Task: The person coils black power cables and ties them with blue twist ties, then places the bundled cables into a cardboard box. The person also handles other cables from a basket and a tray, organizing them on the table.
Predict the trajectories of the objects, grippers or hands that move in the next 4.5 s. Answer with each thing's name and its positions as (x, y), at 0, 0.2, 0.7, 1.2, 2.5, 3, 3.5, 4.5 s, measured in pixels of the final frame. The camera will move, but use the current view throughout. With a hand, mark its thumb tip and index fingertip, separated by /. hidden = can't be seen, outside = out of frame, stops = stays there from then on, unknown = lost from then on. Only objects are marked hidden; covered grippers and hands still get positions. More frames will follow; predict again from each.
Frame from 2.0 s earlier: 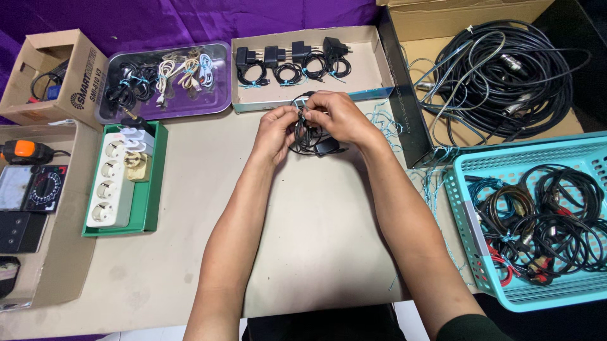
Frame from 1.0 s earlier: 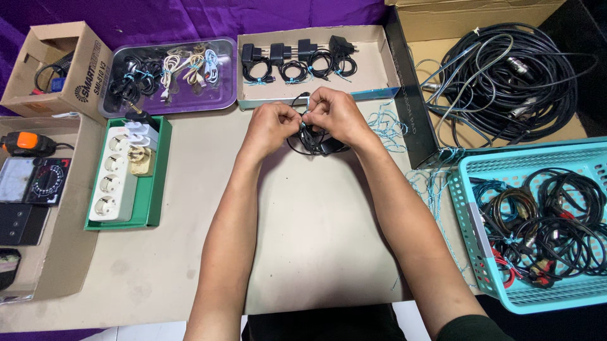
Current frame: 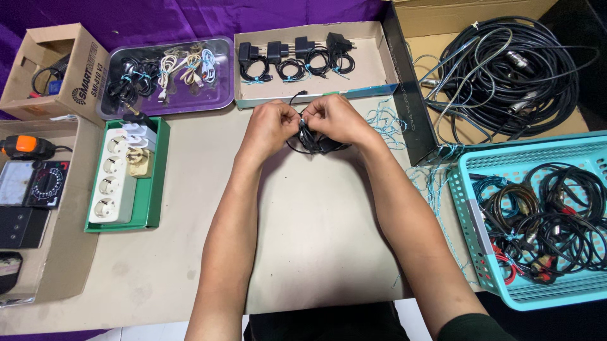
black power adapter with tied cable: (307, 134) (307, 134) (308, 134) (309, 134) (310, 132) (303, 114) (301, 91) (314, 88)
left hand: (296, 123)/(295, 118) (300, 122)/(297, 117) (302, 117)/(299, 116) (302, 117)/(300, 115) (299, 124)/(296, 121) (283, 114)/(282, 107) (265, 77)/(289, 89) (303, 95)/(308, 78)
right hand: (312, 122)/(309, 120) (309, 122)/(308, 123) (309, 116)/(307, 121) (312, 117)/(310, 119) (310, 111)/(314, 116) (305, 122)/(298, 98) (308, 101)/(305, 71) (324, 80)/(320, 73)

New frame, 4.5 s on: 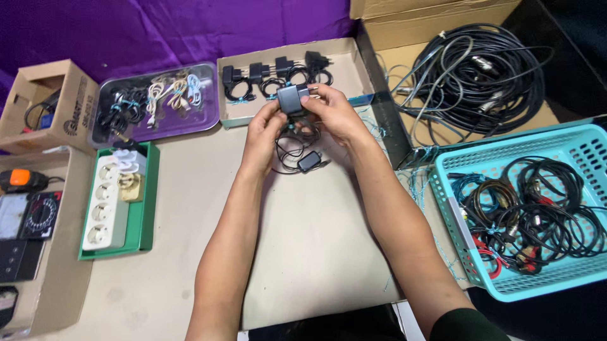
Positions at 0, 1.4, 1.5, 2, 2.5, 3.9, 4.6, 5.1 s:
black power adapter with tied cable: (294, 106) (347, 50) (347, 49) (353, 50) (353, 52) (353, 52) (349, 50) (346, 51)
bulky black power adapter with tied cable: (318, 68) (318, 68) (318, 68) (327, 68) (336, 68) hidden (324, 60) (324, 60)
left hand: (285, 113)/(288, 97) (342, 44)/(335, 54) (343, 43)/(333, 47) (335, 39)/(334, 37) (350, 50)/(349, 39) (345, 43)/(354, 31) (316, 45)/(321, 38) (317, 31)/(315, 24)
right hand: (303, 98)/(299, 92) (356, 69)/(363, 55) (356, 70)/(363, 55) (348, 74)/(356, 57) (346, 77)/(351, 71) (343, 80)/(352, 74) (343, 77)/(352, 71) (355, 66)/(354, 63)

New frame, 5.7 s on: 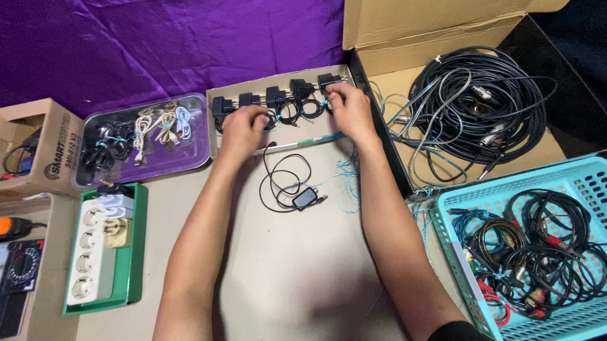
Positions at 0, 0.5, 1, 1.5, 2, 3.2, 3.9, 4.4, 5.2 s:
black USB cable with inline box: (291, 189) (291, 189) (291, 189) (291, 189) (291, 189) (291, 189) (291, 189) (282, 196) (261, 217)
bulky black power adapter with tied cable: (304, 98) (304, 98) (304, 98) (299, 92) (298, 91) (300, 90) (295, 105) stops
left hand: (263, 117)/(264, 110) (298, 124)/(299, 101) (270, 116)/(273, 96) (290, 118)/(291, 102) (290, 118)/(285, 109) (292, 118)/(289, 105) (247, 133)/(248, 127) (268, 189)/(265, 173) (248, 202)/(249, 198)
right hand: (334, 94)/(330, 88) (330, 96)/(329, 89) (327, 96)/(326, 88) (304, 109)/(301, 101) (303, 104)/(298, 97) (304, 105)/(296, 103) (306, 108)/(303, 105) (289, 185)/(289, 175) (270, 228)/(273, 219)

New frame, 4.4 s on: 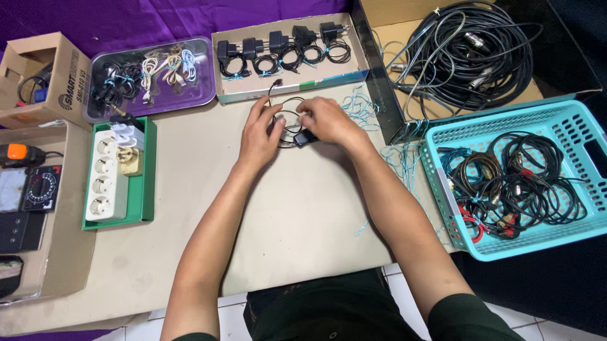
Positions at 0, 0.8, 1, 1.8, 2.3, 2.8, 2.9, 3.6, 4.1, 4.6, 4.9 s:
black USB cable with inline box: (294, 129) (274, 148) (265, 147) (261, 154) (257, 167) (257, 149) (257, 145) (246, 140) (267, 127) (214, 119) (216, 123)
left hand: (282, 121)/(278, 106) (262, 135)/(263, 130) (246, 135)/(245, 129) (246, 137)/(249, 128) (260, 140)/(263, 134) (248, 143)/(249, 121) (243, 137)/(243, 118) (239, 109)/(242, 94) (257, 106)/(269, 113) (182, 82)/(196, 88) (204, 88)/(217, 87)
right hand: (300, 118)/(301, 110) (283, 155)/(285, 150) (289, 151)/(292, 136) (319, 122)/(325, 111) (270, 153)/(255, 126) (315, 94)/(312, 84) (328, 88)/(328, 77) (259, 128)/(260, 126) (273, 83)/(274, 83) (304, 79)/(306, 74) (294, 96)/(293, 87)

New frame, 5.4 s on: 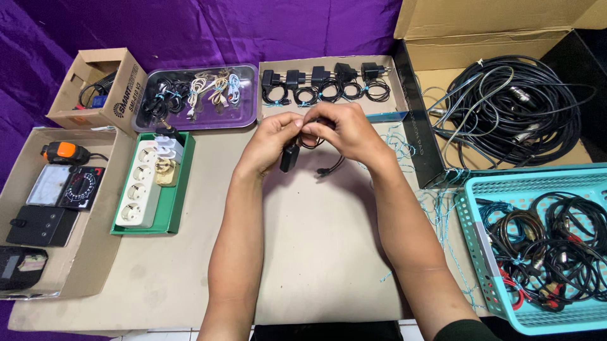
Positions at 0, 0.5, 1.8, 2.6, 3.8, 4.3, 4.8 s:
black USB cable with inline box: (300, 148) (304, 143) (286, 136) (307, 142) (304, 126) stops
left hand: (299, 121)/(310, 127) (296, 112)/(306, 127) (288, 105)/(296, 112) (302, 118)/(315, 126) (297, 110)/(298, 108) stops
right hand: (306, 126)/(308, 120) (312, 106)/(314, 114) (313, 151)/(305, 151) (314, 109)/(321, 112) (385, 130)/(386, 133) (379, 156)/(384, 152) (381, 100)/(383, 98)

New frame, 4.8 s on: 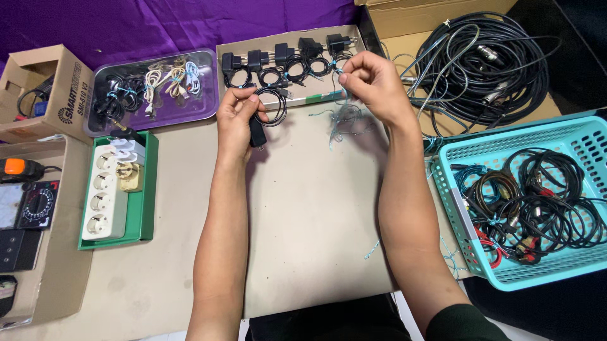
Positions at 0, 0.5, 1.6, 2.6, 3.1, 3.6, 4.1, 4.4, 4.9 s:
black USB cable with inline box: (266, 113) (266, 113) (287, 125) (320, 144) (303, 132) (291, 124) (276, 122) (273, 122) (297, 130)
blue twist tie: (336, 76) (375, 74) (336, 115) (318, 105) (303, 122) (289, 117) (278, 116) (274, 108) (294, 117)
left hand: (255, 97)/(256, 92) (257, 97)/(257, 92) (281, 109)/(283, 104) (318, 136)/(315, 120) (302, 121)/(298, 109) (287, 112)/(289, 110) (272, 106)/(278, 109) (271, 108)/(272, 106) (294, 127)/(290, 106)
right hand: (340, 76)/(343, 74) (374, 54)/(369, 53) (332, 108)/(326, 104) (328, 74)/(325, 69) (310, 116)/(301, 103) (298, 107)/(301, 101) (285, 124)/(279, 106) (289, 117)/(292, 111) (298, 100)/(298, 96)

